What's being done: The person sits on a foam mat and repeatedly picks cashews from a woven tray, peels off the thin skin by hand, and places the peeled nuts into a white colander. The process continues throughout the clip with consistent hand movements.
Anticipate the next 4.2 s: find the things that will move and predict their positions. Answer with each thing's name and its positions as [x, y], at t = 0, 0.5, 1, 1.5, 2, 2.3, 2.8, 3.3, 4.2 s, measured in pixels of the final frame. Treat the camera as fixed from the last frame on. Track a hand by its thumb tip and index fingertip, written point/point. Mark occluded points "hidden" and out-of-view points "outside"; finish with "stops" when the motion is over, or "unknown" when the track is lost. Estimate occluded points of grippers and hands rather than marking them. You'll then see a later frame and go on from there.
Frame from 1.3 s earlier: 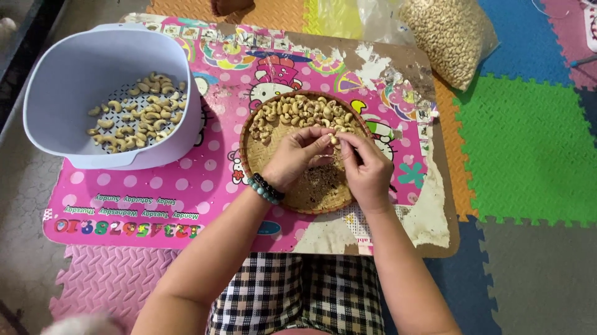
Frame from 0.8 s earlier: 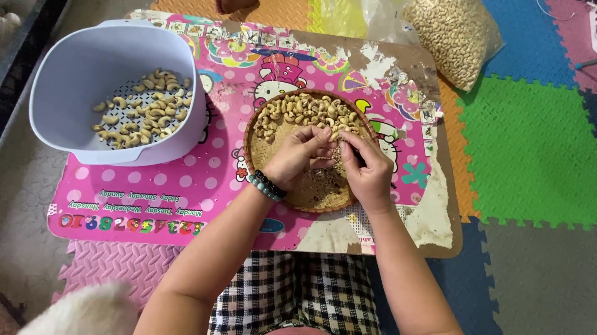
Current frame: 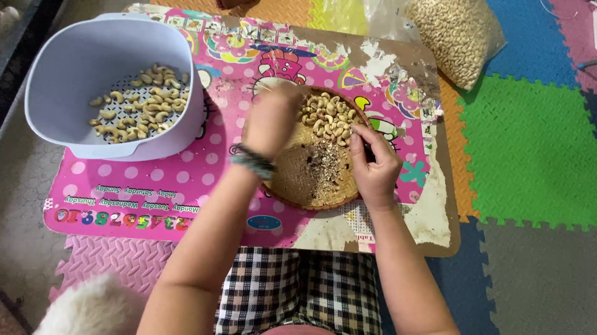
left hand: [295, 97]/[296, 99] [316, 132]/[320, 124] [328, 128]/[329, 120] [333, 133]/[333, 124] [336, 128]/[336, 121] [331, 126]/[334, 119] [336, 132]/[337, 117] [330, 131]/[335, 119] [329, 132]/[337, 120]
right hand: [356, 137]/[354, 127] [359, 136]/[356, 125] [347, 140]/[342, 131] [346, 140]/[339, 132] [347, 137]/[343, 129] stops

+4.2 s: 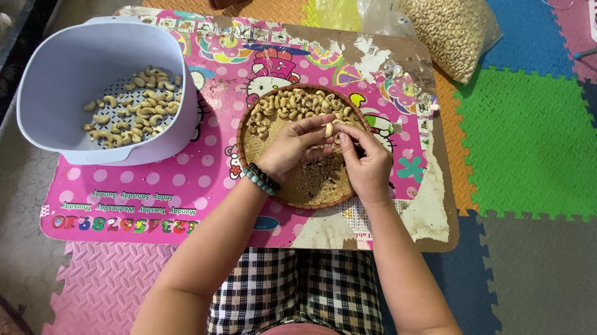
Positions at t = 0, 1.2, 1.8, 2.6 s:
left hand: [323, 130]/[331, 117] [301, 139]/[305, 135] [310, 131]/[313, 125] [322, 138]/[322, 122]

